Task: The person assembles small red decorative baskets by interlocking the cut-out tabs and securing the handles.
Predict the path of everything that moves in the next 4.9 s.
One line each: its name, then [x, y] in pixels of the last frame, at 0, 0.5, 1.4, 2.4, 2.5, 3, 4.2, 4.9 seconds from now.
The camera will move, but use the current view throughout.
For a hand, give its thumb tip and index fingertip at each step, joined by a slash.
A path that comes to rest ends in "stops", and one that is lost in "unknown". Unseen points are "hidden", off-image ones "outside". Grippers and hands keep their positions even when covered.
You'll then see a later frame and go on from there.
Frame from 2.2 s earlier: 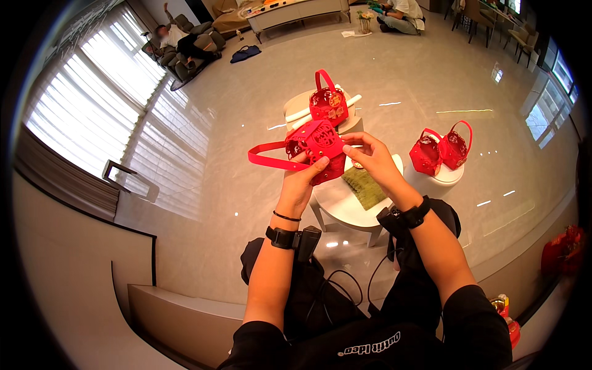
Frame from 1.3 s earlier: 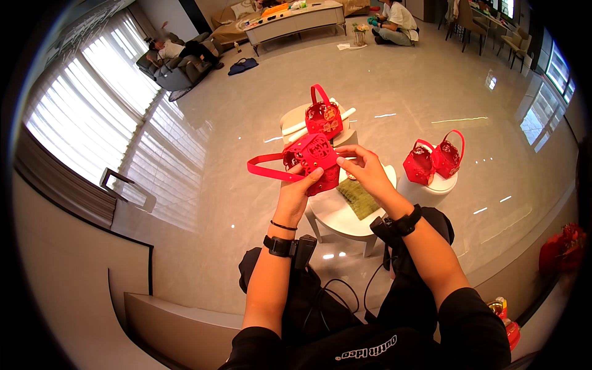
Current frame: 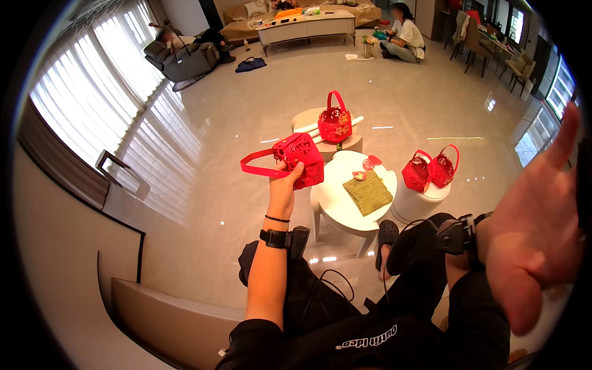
red cut-out basket with handle and gold bow: [299, 160] [276, 218] [272, 241] [218, 226] [214, 220] [271, 179] [316, 150] [341, 154]
left hand: [299, 163]/[299, 155] [268, 221]/[267, 208] [259, 249]/[260, 239] [210, 247]/[208, 230] [206, 244]/[204, 225] [251, 198]/[254, 180] [311, 153]/[315, 146] [334, 177]/[339, 172]

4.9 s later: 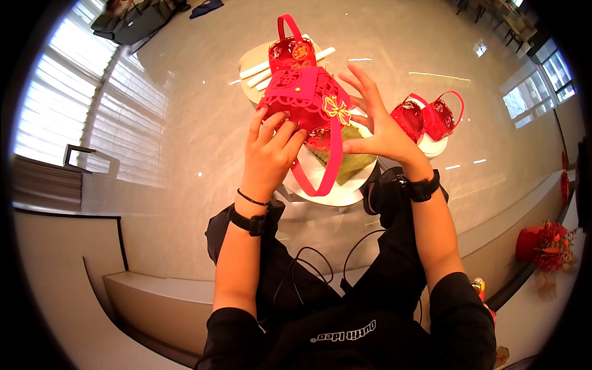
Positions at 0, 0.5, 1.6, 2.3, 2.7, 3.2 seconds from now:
red cut-out basket with handle and gold bow: [303, 105] [333, 94] [253, 114] [278, 121] [319, 146] [306, 143]
left hand: [295, 139]/[301, 131] [294, 132]/[272, 93] [190, 127]/[240, 74] [218, 154]/[228, 76] [295, 174]/[290, 159] [281, 164]/[267, 121]
right hand: [338, 148]/[350, 67] [356, 91]/[356, 70] [293, 128]/[285, 31] [337, 138]/[325, 132] [358, 143]/[344, 134] [353, 147]/[350, 144]

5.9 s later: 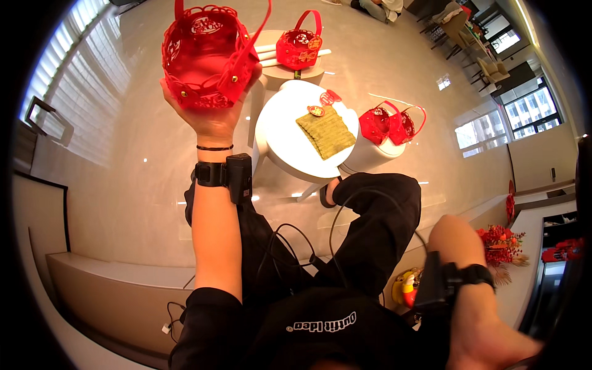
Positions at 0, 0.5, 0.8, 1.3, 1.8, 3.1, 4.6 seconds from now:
red cut-out basket with handle and gold bow: [207, 59] [224, 56] [243, 62] [326, 94] [330, 100] [327, 100] [255, 90]
left hand: [164, 75]/[214, 32] [171, 71]/[222, 28] [182, 70]/[236, 29] [289, 70]/[301, 65] [328, 116]/[305, 70] [270, 78]/[273, 92] [230, 63]/[234, 63]

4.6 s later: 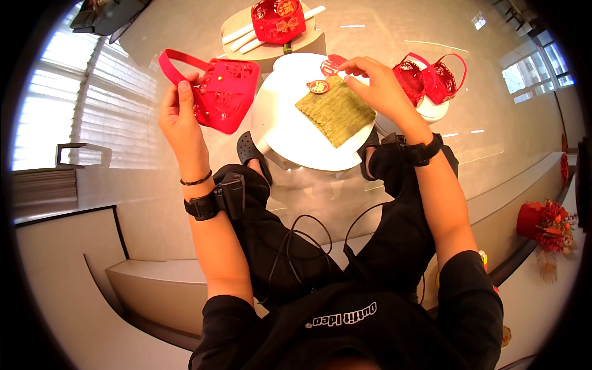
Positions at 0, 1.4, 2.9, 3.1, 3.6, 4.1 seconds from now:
red cut-out basket with handle and gold bow: [225, 93] [210, 131] [297, 127] [297, 140] [336, 128] [328, 147]
round red and gold ornament: [318, 87] [316, 91] [338, 112] stops
left hand: [182, 81]/[192, 74] [163, 110]/[164, 111] [243, 83]/[248, 89] [255, 85]/[263, 81] unknown
right hand: [347, 77]/[342, 67] [314, 96]/[313, 83] [346, 73]/[314, 75] [342, 98]/[331, 103] [389, 87]/[375, 87] [383, 99]/[373, 102]

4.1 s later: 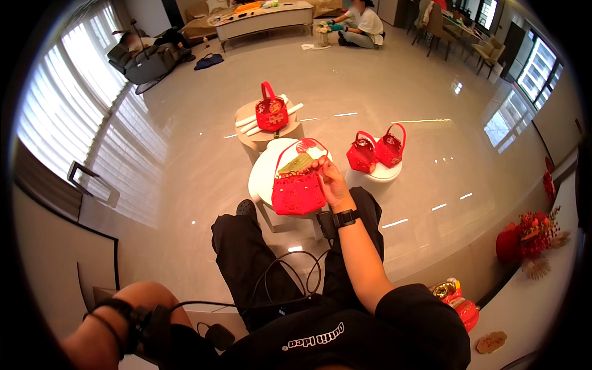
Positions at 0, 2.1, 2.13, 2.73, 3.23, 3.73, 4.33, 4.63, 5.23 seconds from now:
red cut-out basket with handle and gold bow: [298, 192] [297, 166] [296, 166] [244, 177] [274, 157] [279, 155] [254, 160] [257, 161] [285, 155]
round red and gold ornament: [308, 175] [308, 175] [308, 175] [308, 175] [308, 175] [308, 175] [307, 174] [309, 177] [282, 145]
left hand: [213, 369]/[232, 301] [267, 140]/[282, 147] [265, 140]/[279, 150] [228, 143]/[233, 154] [235, 142]/[246, 148] [249, 139]/[263, 137] [241, 140]/[245, 137] [246, 139]/[252, 136] [274, 141]/[275, 137]
right hand: [330, 161]/[325, 164] [314, 130]/[305, 131] [312, 130]/[302, 131] [319, 129]/[309, 127] [308, 139]/[300, 132] [300, 146]/[299, 135] [308, 180]/[306, 171] [308, 179]/[307, 173] [285, 148]/[286, 144]

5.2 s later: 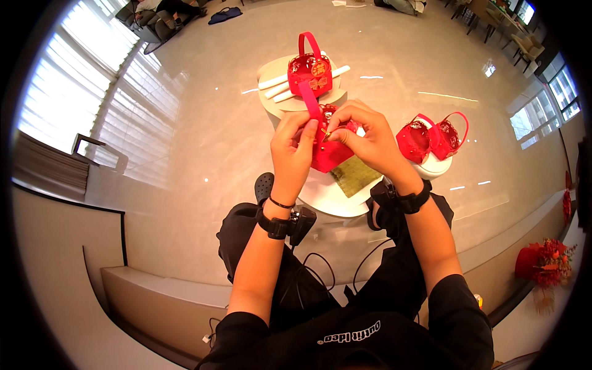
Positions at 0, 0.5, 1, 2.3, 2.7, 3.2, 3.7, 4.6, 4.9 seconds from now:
red cut-out basket with handle and gold bow: [329, 143] [336, 156] [335, 157] [333, 156] [333, 154] [331, 156] [334, 156] [335, 158] [304, 114]
left hand: [315, 122]/[315, 114] [326, 131]/[325, 122] [324, 133]/[322, 120] [315, 130]/[318, 115] [322, 134]/[320, 118] [321, 134]/[320, 122] [324, 138]/[325, 125] [322, 139]/[326, 130] [322, 146]/[332, 137]

